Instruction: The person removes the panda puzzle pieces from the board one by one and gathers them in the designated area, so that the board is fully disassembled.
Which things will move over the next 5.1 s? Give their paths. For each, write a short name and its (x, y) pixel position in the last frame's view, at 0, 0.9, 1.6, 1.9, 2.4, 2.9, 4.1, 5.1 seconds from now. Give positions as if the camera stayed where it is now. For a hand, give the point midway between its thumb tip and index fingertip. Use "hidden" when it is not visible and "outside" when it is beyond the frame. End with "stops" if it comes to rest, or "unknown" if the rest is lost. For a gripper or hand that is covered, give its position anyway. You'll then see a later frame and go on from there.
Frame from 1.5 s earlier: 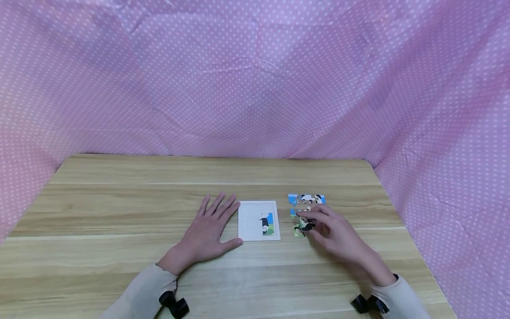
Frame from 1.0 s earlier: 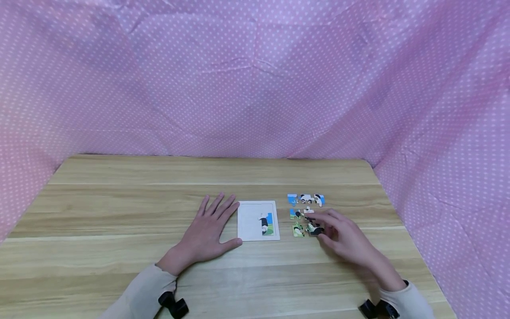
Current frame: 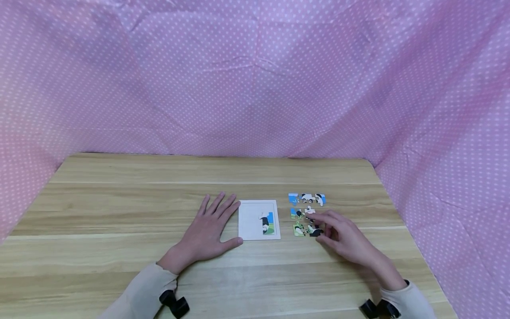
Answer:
blue, black and white puzzle piece: (267, 218) (267, 218) (267, 218) (267, 218) (267, 219) (267, 218) (270, 216) (295, 211)
right hand: (313, 229) (294, 223) (273, 224) (269, 221) (267, 222) (267, 222) (271, 220) (298, 212)

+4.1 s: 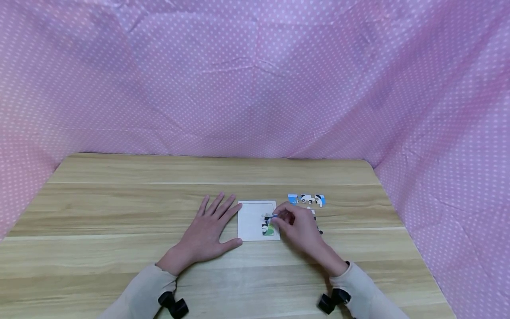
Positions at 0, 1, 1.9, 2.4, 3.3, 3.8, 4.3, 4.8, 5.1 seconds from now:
blue, black and white puzzle piece: (269, 217) (295, 212) (321, 212) (322, 214) stops
right hand: (271, 220) (298, 212) (326, 213) (327, 215) (327, 214) (325, 214) (309, 218) (291, 226) (283, 228)

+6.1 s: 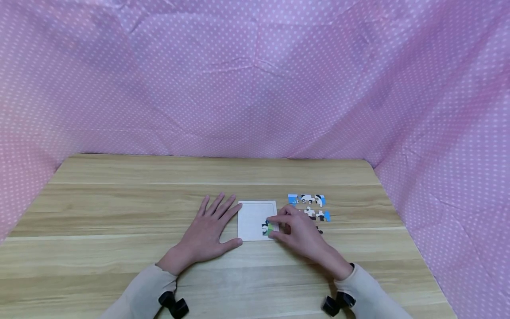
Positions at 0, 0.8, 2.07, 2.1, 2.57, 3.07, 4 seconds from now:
green panda corner puzzle piece: (268, 229) (267, 225) (288, 229) (289, 229) (307, 229) (323, 230) (329, 233)
right hand: (266, 230) (267, 229) (290, 232) (291, 233) (310, 233) (327, 236) (332, 237)

